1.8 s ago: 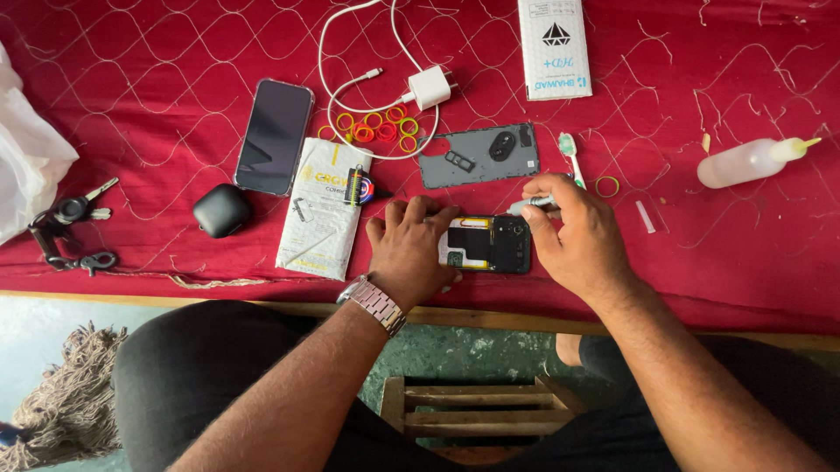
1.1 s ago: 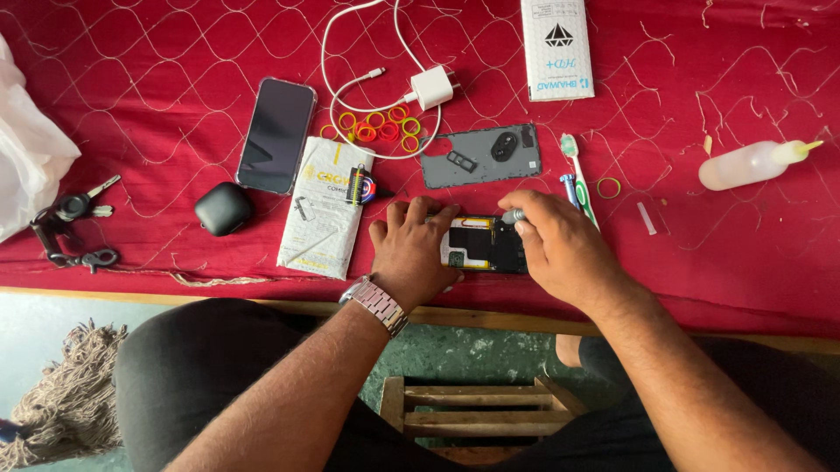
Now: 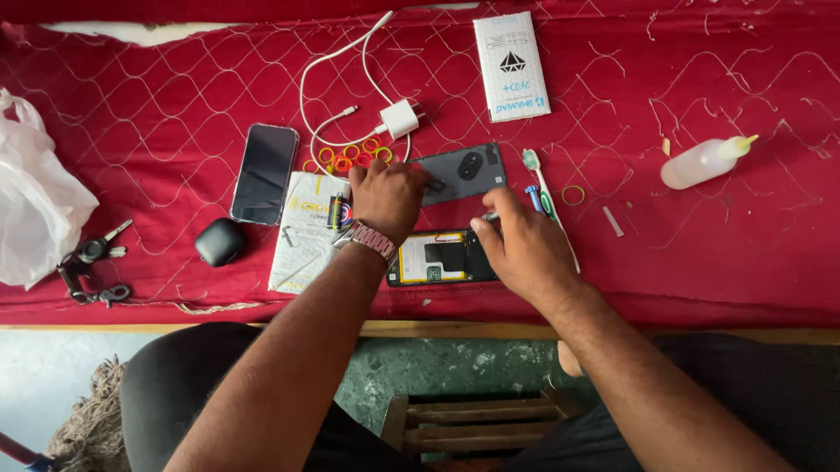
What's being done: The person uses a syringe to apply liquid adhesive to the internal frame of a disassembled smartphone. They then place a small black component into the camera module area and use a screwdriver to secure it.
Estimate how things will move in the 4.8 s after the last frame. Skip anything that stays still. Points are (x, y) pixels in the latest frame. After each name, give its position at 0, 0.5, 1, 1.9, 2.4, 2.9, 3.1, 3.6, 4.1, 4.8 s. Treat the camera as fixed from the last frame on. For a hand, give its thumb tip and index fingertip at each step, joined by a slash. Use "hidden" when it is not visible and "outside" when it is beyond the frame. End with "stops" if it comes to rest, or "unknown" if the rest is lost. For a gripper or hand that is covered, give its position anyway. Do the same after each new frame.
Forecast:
silver precision screwdriver: (491, 216) (484, 224) (480, 223) (479, 225) (472, 225) (507, 199) (496, 214) (481, 222) (478, 224) (507, 219)
left hand: (417, 187)/(425, 183) (423, 188)/(421, 178) (403, 190)/(404, 211) (417, 222)/(416, 211) (431, 222)/(433, 215) (443, 253)/(428, 248) (447, 259)/(435, 251) (448, 261)/(437, 252) (449, 261)/(438, 253) (444, 287)/(425, 219)
right hand: (477, 222)/(490, 201) (479, 233)/(488, 215) (474, 231)/(476, 209) (477, 233)/(478, 205) (466, 228)/(477, 218) (508, 186)/(518, 178) (489, 207)/(501, 197) (469, 225)/(482, 215) (472, 231)/(478, 216) (496, 226)/(506, 216)

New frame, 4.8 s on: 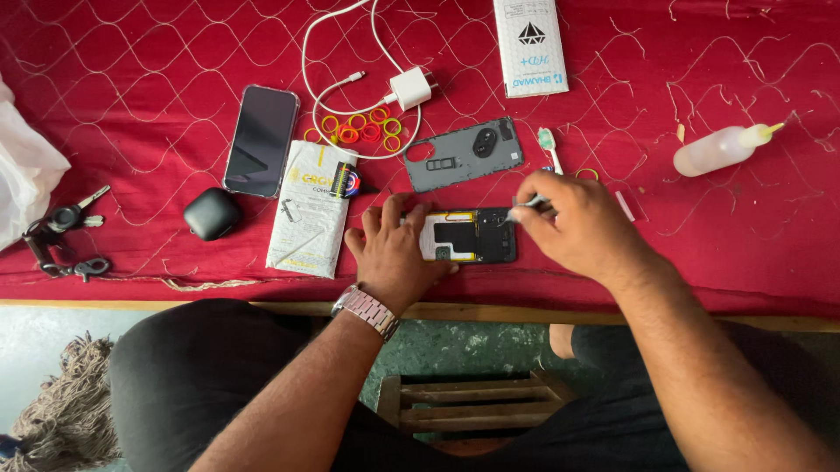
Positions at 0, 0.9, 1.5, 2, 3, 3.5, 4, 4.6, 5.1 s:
silver precision screwdriver: (526, 206) (517, 207) (515, 219) (512, 216) (504, 210) (504, 203) (519, 206) (509, 205) (507, 208)
left hand: (452, 275)/(433, 203) (453, 268)/(418, 202) (422, 171)/(417, 170) (430, 156)/(416, 153) (417, 200)/(412, 201) (444, 225)/(443, 222) (452, 227)/(447, 225) stops
right hand: (514, 213)/(525, 202) (504, 216)/(510, 201) (522, 213)/(515, 202) (516, 221)/(519, 182) (511, 213)/(496, 182) (502, 207)/(503, 195) (515, 203)/(513, 184) (506, 198)/(503, 189) (505, 203)/(500, 193)

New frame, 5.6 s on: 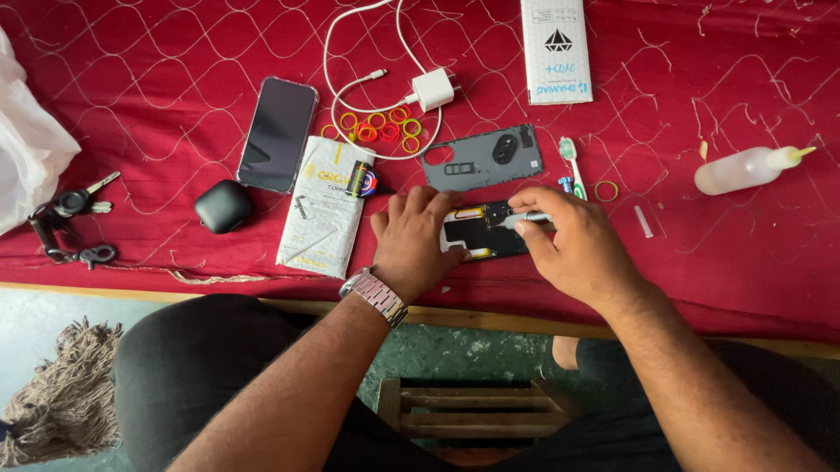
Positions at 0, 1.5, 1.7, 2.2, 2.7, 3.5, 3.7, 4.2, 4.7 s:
left hand: (462, 258)/(457, 197) (472, 249)/(472, 238) (474, 248)/(471, 238) (476, 256)/(476, 232) (460, 278)/(452, 211) (475, 248)/(468, 230) (476, 251)/(471, 236) stops
right hand: (518, 223)/(517, 204) (523, 229)/(513, 211) (523, 228)/(515, 211) (504, 236)/(504, 211) (513, 226)/(514, 210) (514, 227)/(513, 209) (512, 233)/(511, 215) (521, 227)/(519, 209) (507, 238)/(507, 217)

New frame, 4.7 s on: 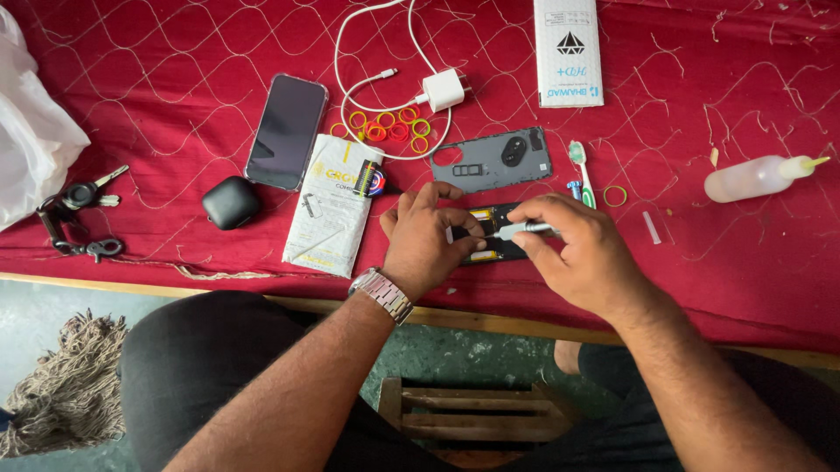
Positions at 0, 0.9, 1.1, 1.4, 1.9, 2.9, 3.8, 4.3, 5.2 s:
silver precision screwdriver: (521, 229) (526, 221) (524, 223) (521, 224) (528, 220) (511, 222) (508, 229) (550, 206) (604, 177)
left hand: (482, 252)/(476, 238) (467, 275)/(460, 205) (468, 276)/(460, 205) (468, 276)/(460, 205) (466, 275)/(460, 205) (465, 275)/(458, 206) (466, 274)/(459, 207) (466, 272)/(459, 205) (459, 276)/(457, 205)
right hand: (515, 237)/(516, 216) (519, 228)/(520, 206) (517, 230)/(519, 208) (516, 233)/(514, 210) (509, 223)/(518, 195) (516, 225)/(523, 215) (506, 235)/(504, 210) (501, 223)/(519, 222) (602, 192)/(615, 191)

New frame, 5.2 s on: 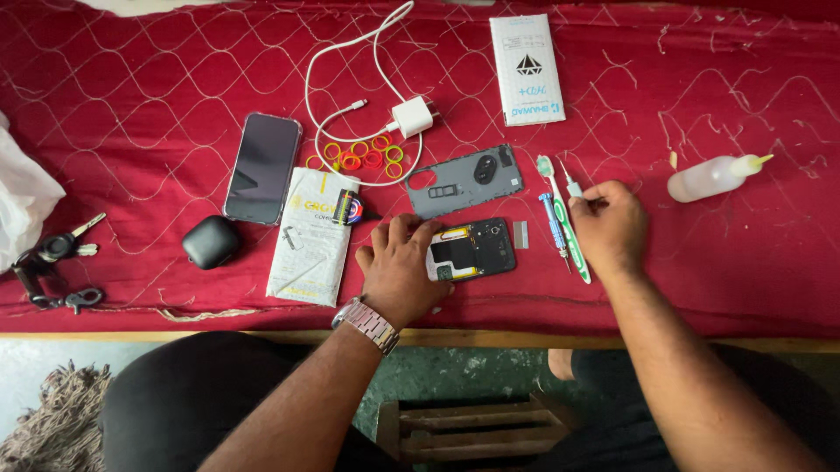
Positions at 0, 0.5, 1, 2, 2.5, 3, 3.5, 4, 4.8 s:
black oval camera lens cover: (486, 169) (477, 178) (497, 224) (495, 244) (490, 254) (501, 242) (521, 229) (523, 220) (539, 214)
left hand: (445, 295)/(437, 225) (452, 291)/(437, 231) (463, 232)/(464, 215) (475, 238)/(473, 238) (476, 243)/(476, 249) (420, 188)/(423, 223) (442, 271)/(437, 222) (451, 299)/(437, 232) (459, 297)/(443, 222)
right hand: (574, 201)/(586, 199) (490, 180)/(469, 161) (514, 232)/(513, 220) (520, 240)/(501, 236) (507, 248)/(507, 254) (507, 255)/(512, 244) (517, 251)/(561, 197) (523, 238)/(528, 196) (542, 214)/(541, 199)

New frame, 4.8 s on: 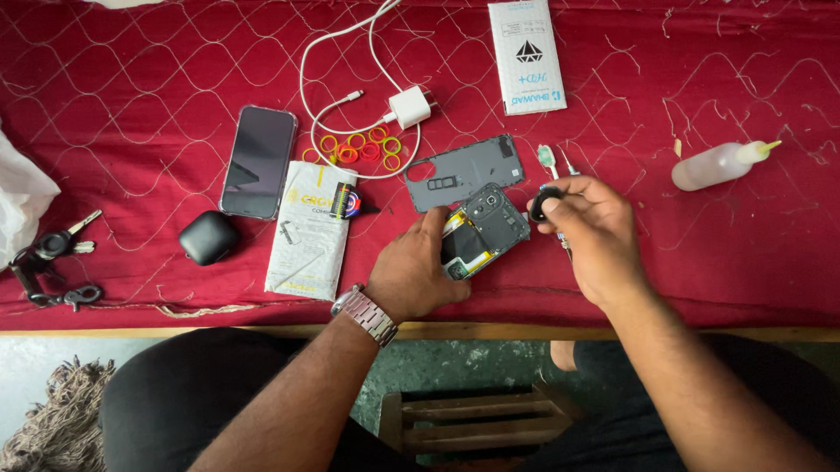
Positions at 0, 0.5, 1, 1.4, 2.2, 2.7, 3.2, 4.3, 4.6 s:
opened smartphone with exposed battery: (465, 243) (467, 240) (469, 256) (465, 258) (464, 254) (467, 256) (470, 269) (452, 250) (430, 242)
black oval camera lens cover: (545, 203) (512, 215) (496, 227) (492, 228) (493, 224) (496, 227) (496, 223) (436, 195) (415, 193)
left hand: (462, 290)/(445, 214) (478, 276)/(446, 223) (478, 249)/(450, 245) (478, 249)/(453, 245) (480, 239)/(443, 244) (486, 241)/(443, 247) (482, 242)/(466, 242) (440, 194)/(448, 205) (423, 194)/(428, 194)
right hand: (547, 204)/(545, 188) (530, 213)/(524, 203) (506, 233)/(507, 223) (504, 231)/(509, 216) (508, 232)/(499, 222) (506, 235)/(505, 241) (509, 231)/(500, 224) (596, 205)/(595, 200) (533, 224)/(538, 219)

